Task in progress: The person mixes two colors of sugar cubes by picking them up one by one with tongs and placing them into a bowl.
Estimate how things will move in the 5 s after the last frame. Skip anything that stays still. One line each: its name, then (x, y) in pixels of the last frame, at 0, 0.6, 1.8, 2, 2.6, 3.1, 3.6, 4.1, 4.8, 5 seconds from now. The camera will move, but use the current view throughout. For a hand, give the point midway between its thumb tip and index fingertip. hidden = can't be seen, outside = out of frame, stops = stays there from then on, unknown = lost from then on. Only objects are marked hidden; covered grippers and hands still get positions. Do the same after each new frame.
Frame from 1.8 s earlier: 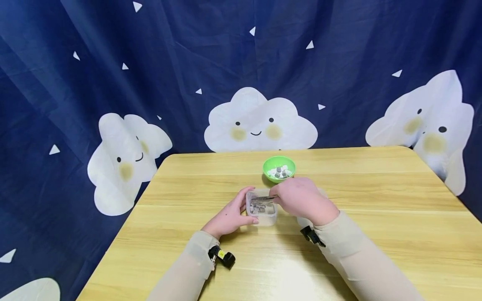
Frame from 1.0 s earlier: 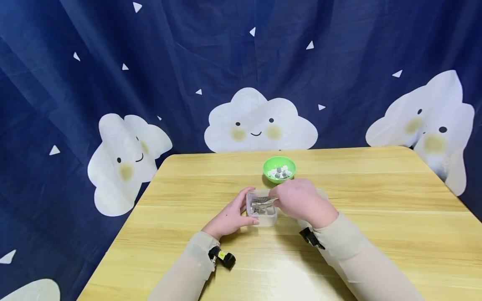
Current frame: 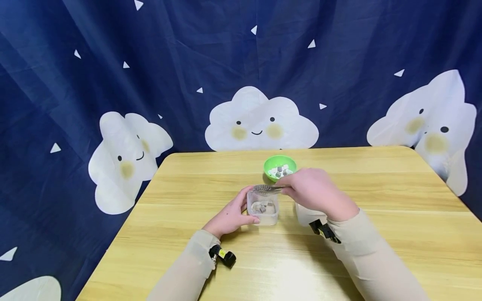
metal tongs: (269, 189) (287, 167) (280, 177) (279, 191) (265, 202) (269, 194) (266, 201) (276, 176) (296, 161) (300, 160)
gray sugar cube: hidden hidden hidden hidden hidden hidden hidden (261, 179) (282, 160) (285, 159)
right hand: (279, 191) (295, 169) (291, 181) (286, 191) (272, 206) (275, 198) (274, 204) (286, 179) (306, 164) (309, 163)

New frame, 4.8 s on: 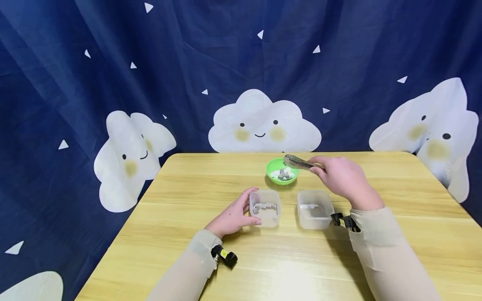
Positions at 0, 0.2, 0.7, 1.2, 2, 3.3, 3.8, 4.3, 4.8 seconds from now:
metal tongs: (300, 163) (303, 162) (303, 159) (290, 167) (273, 201) (270, 203) (277, 183) (288, 171) (290, 168)
gray sugar cube: hidden hidden hidden hidden hidden (258, 207) (263, 184) (274, 171) hidden
right hand: (309, 167) (312, 165) (310, 162) (303, 175) (284, 203) (279, 207) (287, 185) (296, 177) (298, 173)

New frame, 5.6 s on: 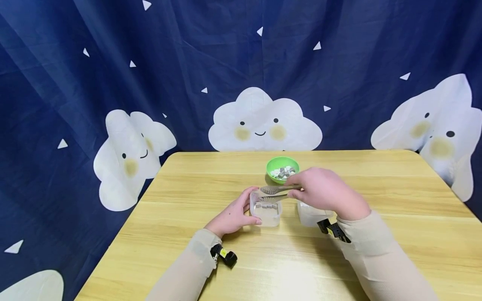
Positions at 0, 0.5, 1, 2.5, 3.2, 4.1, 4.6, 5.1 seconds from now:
metal tongs: (277, 193) (271, 201) (270, 200) (269, 203) (273, 192) (291, 167) (288, 171) (275, 194)
gray sugar cube: hidden hidden hidden hidden (260, 194) (277, 165) hidden hidden
right hand: (287, 193) (280, 205) (279, 204) (278, 209) (281, 197) (300, 172) (296, 174) (286, 194)

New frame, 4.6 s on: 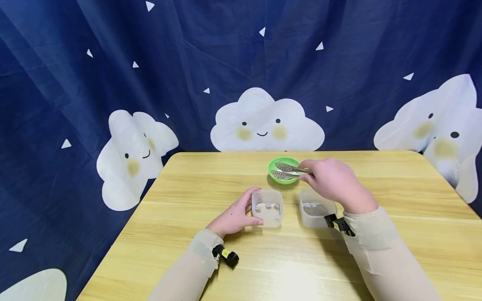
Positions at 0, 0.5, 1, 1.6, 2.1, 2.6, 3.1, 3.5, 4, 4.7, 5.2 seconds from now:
metal tongs: (290, 171) (277, 194) (274, 205) (272, 206) (270, 204) (272, 200) (272, 196) (272, 196) (273, 204) (272, 194) (284, 174)
gray sugar cube: hidden hidden hidden hidden hidden hidden hidden hidden hidden (259, 197) (269, 174)
right hand: (298, 175) (288, 194) (283, 208) (281, 211) (281, 209) (281, 204) (281, 199) (281, 198) (283, 208) (283, 198) (294, 176)

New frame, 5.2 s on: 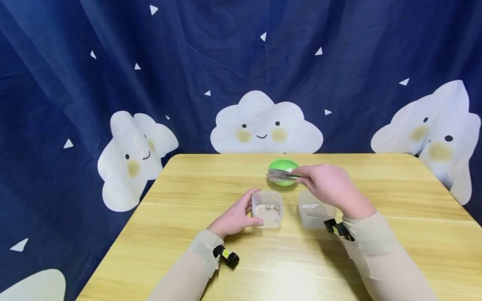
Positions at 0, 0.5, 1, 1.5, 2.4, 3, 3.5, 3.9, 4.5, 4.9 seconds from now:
metal tongs: (284, 175) (298, 169) (291, 177) (285, 189) (274, 202) (274, 203) (271, 199) (276, 178) (291, 167) (290, 169)
gray sugar cube: hidden hidden hidden hidden hidden hidden hidden (265, 182) (280, 168) hidden
right hand: (294, 177) (307, 173) (302, 178) (295, 189) (284, 203) (282, 200) (280, 200) (287, 182) (300, 171) (298, 172)

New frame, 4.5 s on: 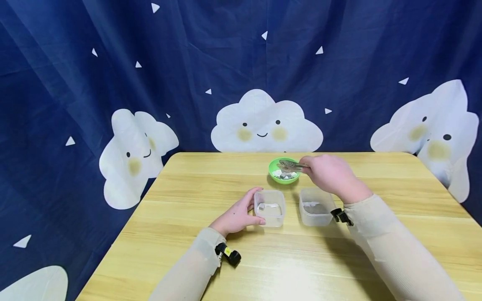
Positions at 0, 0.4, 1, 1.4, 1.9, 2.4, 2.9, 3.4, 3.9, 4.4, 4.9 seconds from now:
metal tongs: (292, 166) (291, 167) (279, 197) (279, 206) (277, 208) (275, 200) (280, 179) (294, 165) (298, 162) (284, 177) (279, 200)
gray sugar cube: hidden hidden hidden hidden hidden (268, 208) (270, 186) (284, 168) hidden hidden hidden
right hand: (301, 169) (299, 170) (291, 194) (286, 205) (285, 204) (287, 197) (292, 180) (303, 167) (308, 165) (296, 176) (288, 200)

